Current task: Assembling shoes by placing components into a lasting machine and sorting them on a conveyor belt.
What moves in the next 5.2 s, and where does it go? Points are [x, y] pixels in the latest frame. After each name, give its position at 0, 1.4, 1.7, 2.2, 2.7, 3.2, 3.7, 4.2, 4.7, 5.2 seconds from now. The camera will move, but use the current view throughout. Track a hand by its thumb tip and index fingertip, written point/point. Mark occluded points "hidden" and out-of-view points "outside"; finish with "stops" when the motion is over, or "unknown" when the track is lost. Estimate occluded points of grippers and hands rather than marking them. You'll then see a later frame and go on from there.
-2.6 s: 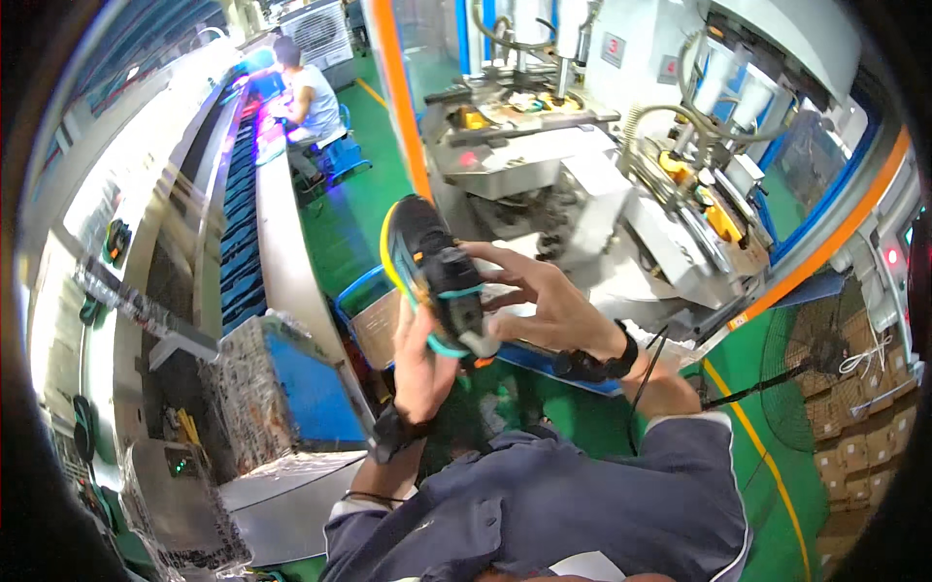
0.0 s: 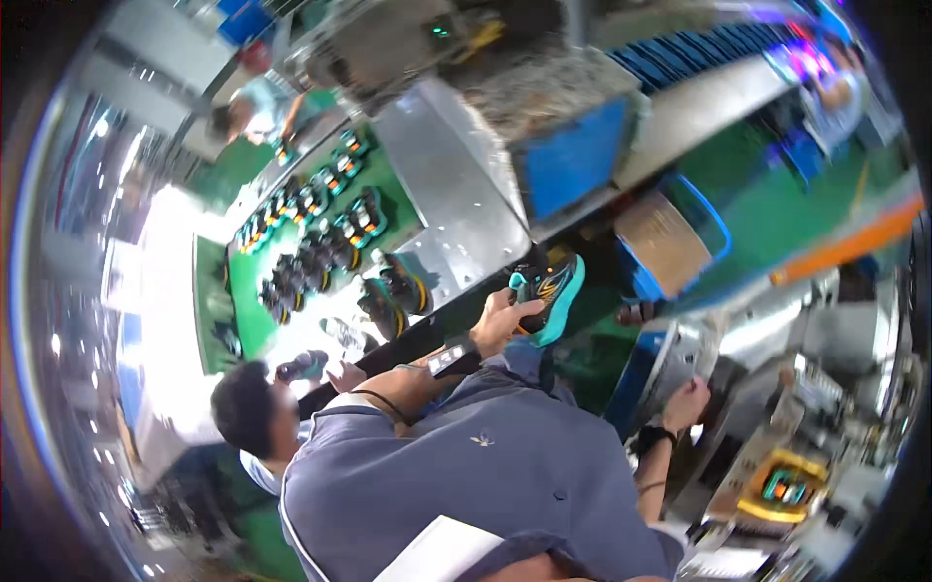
black sneaker with teal and yellow sole: [549, 295] [400, 207] [392, 198] hidden hidden hidden hidden hidden hidden [378, 213]
black sneaker with teal and yellow sole: hidden outside outside [675, 167] [678, 566] outside [738, 580] [756, 518] [761, 525] hidden
black sneaker with teal sole: hidden hidden hidden hidden outside [761, 526] [767, 530] [768, 358] [615, 342] [416, 227]
left hand: [541, 301]/[539, 297] [414, 216]/[392, 217] [406, 206]/[381, 201] [582, 202]/[637, 160] [688, 556]/[710, 537] [743, 530]/[765, 506] [760, 511]/[756, 509] [698, 311]/[701, 302] [585, 330]/[589, 328] [424, 234]/[422, 236]
right hand: [693, 384]/[699, 378] outside outside [656, 214]/[724, 203] [659, 572]/[675, 578] outside outside [767, 519]/[766, 536] [668, 413]/[671, 409] [765, 236]/[770, 229]

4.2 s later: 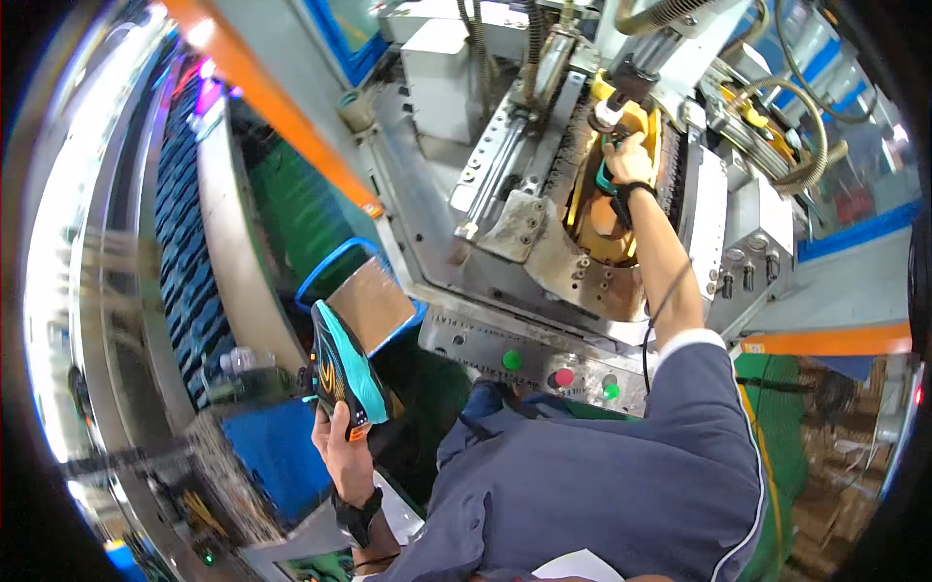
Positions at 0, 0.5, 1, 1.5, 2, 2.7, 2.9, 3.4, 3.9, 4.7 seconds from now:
black sneaker with teal sole: [344, 371] [387, 466] [364, 539] [346, 542] [353, 544] hidden hidden hidden hidden hidden
black sneaker with teal sole: hidden hidden [84, 340] [84, 340] [92, 422] [222, 318] [358, 340] [596, 254] [757, 344] [647, 187]
black sneaker with teal sole: hidden hidden hidden hidden hidden hidden hidden [765, 276] [675, 165] [481, 318]
left hand: [341, 408]/[339, 389] [396, 465]/[397, 455] [369, 533]/[372, 531] [355, 526]/[359, 537] [364, 530]/[371, 541] [282, 557]/[278, 527] [265, 538]/[298, 505] [662, 353]/[646, 304] [669, 179]/[647, 158] [438, 372]/[430, 341]
right hand: [613, 145]/[635, 138] [491, 322]/[487, 318] [258, 349]/[252, 341] unknown

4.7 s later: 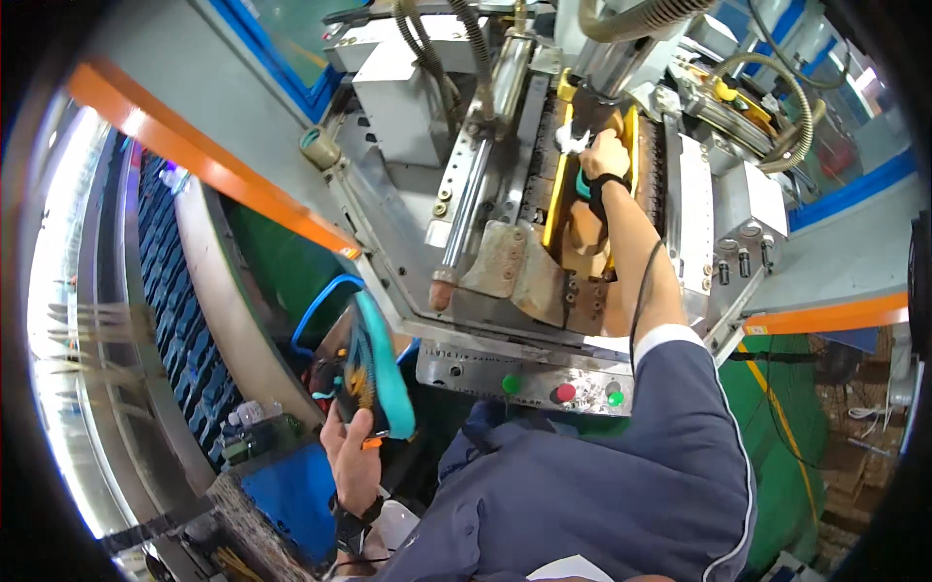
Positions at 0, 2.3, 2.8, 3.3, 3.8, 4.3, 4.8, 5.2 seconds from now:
black sneaker with teal sole: [364, 371] [409, 533] [380, 558] [363, 570] [372, 569] stops
black sneaker with teal and yellow sole: hidden hidden outside outside [173, 578] outside [630, 442] [756, 342]
black sneaker with teal and yellow sole: hidden hidden hidden hidden hidden hidden [704, 304] [638, 170]
left hand: [363, 413]/[359, 385] [416, 538]/[412, 532] [374, 555]/[375, 556] [377, 568]/[376, 580] [348, 568]/[342, 559] outside/[271, 551] [592, 417]/[578, 353] [647, 189]/[612, 165]

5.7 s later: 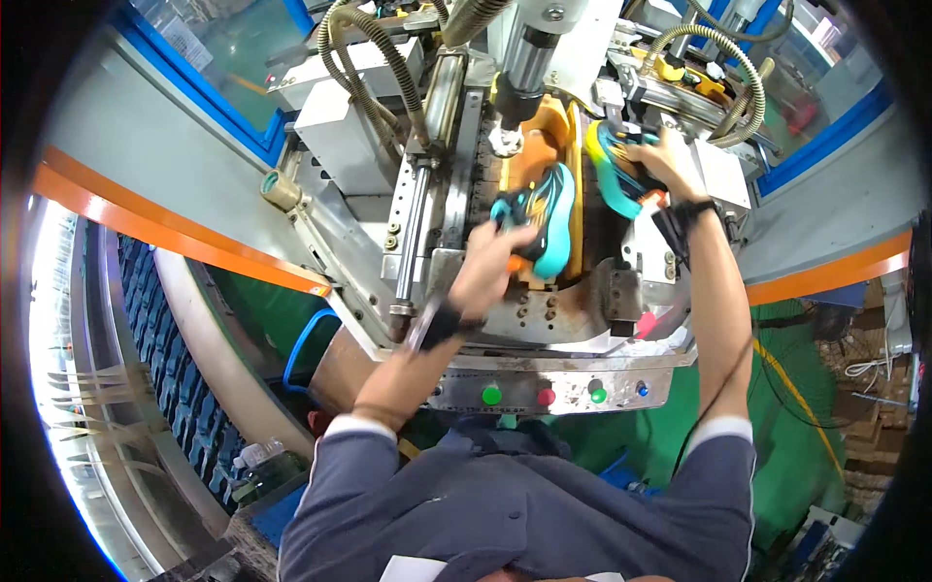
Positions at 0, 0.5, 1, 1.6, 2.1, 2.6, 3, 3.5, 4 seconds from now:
black sneaker with teal and yellow sole: [623, 167] [530, 180] [547, 184] [547, 184] [547, 184] hidden hidden hidden hidden
black sneaker with teal and yellow sole: [536, 221] [335, 426] [372, 449] [387, 446] [398, 482] [438, 558] [406, 566] [394, 570] outside
left hand: [528, 232]/[528, 222] [348, 454]/[335, 433] [371, 471]/[365, 455] [387, 468]/[381, 452] [411, 503]/[395, 488] [441, 561]/[439, 558] [407, 567]/[409, 573] [395, 567]/[394, 581] outside
right hand: [627, 152]/[647, 145] [524, 163]/[545, 141] [464, 377]/[459, 370] outside unknown

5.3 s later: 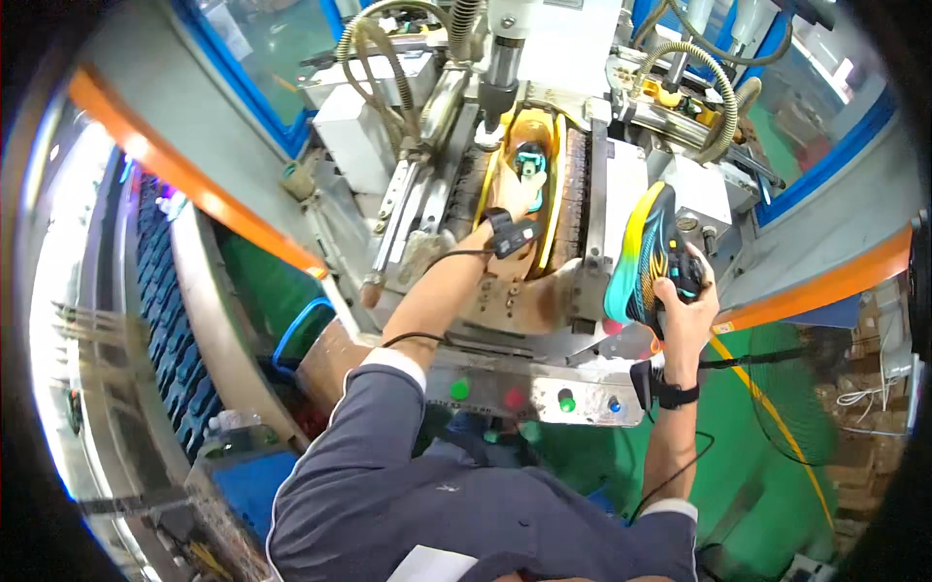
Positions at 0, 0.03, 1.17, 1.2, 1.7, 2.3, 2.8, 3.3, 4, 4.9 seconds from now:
black sneaker with teal and yellow sole: [530, 169] [530, 167] [338, 437] [344, 436] [382, 515] [355, 564] [349, 571] [344, 578] [339, 581] hidden
black sneaker with teal and yellow sole: [652, 262] [655, 264] [520, 184] [520, 184] [520, 184] hidden hidden hidden hidden hidden
black sneaker with teal and yellow sole: hidden hidden hidden hidden hidden [103, 476] [103, 476] [95, 461] [128, 539] [378, 379]
left hand: [543, 182]/[508, 168] [545, 179]/[509, 165] [341, 467]/[336, 453] [346, 464]/[343, 450] [383, 527]/[385, 523] [341, 546]/[345, 556] [346, 551]/[343, 560] [317, 564]/[328, 572] [320, 562]/[323, 576] [386, 406]/[389, 379]
right hand: [660, 282]/[681, 249] [667, 282]/[689, 249] [467, 243]/[464, 227] [459, 283]/[452, 272] [439, 342]/[432, 336] [127, 511]/[123, 511] [106, 486]/[93, 478] [99, 477]/[80, 456] unknown

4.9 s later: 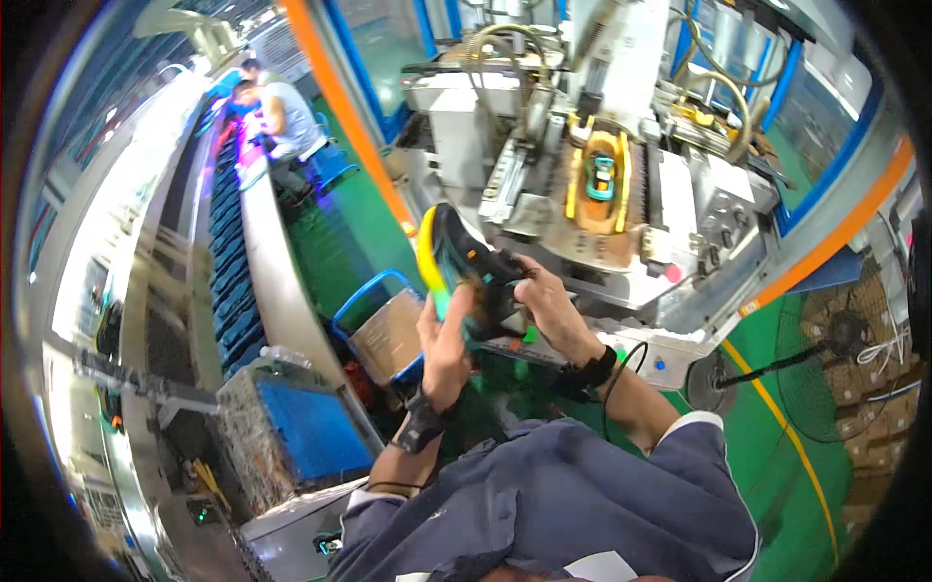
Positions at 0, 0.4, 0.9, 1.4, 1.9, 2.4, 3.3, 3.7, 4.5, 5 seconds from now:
black sneaker with teal and yellow sole: [600, 175] [600, 175] [602, 175] [436, 250] [432, 369] [405, 517] outside outside hidden hidden
black sneaker with teal and yellow sole: [466, 269] [676, 218] [695, 174] [602, 175] [583, 163] [583, 163] hidden hidden hidden hidden
black sneaker with teal sole: hidden hidden hidden hidden hidden hidden [120, 389] [120, 398] [277, 408] [621, 249]
left hand: [470, 295]/[471, 281] [607, 177]/[579, 171] [597, 172]/[592, 168] [430, 277]/[423, 263] [439, 387]/[423, 380] [416, 514]/[407, 514] outside outside [247, 444]/[283, 386] [605, 251]/[586, 228]
right hand: [509, 282]/[499, 260] [684, 235]/[694, 223] [693, 168]/[709, 170] [601, 162]/[617, 156] [510, 309]/[506, 306] [459, 286]/[459, 281] [109, 388]/[99, 386] [107, 402]/[98, 402] [234, 330]/[245, 330] [628, 268]/[638, 236]

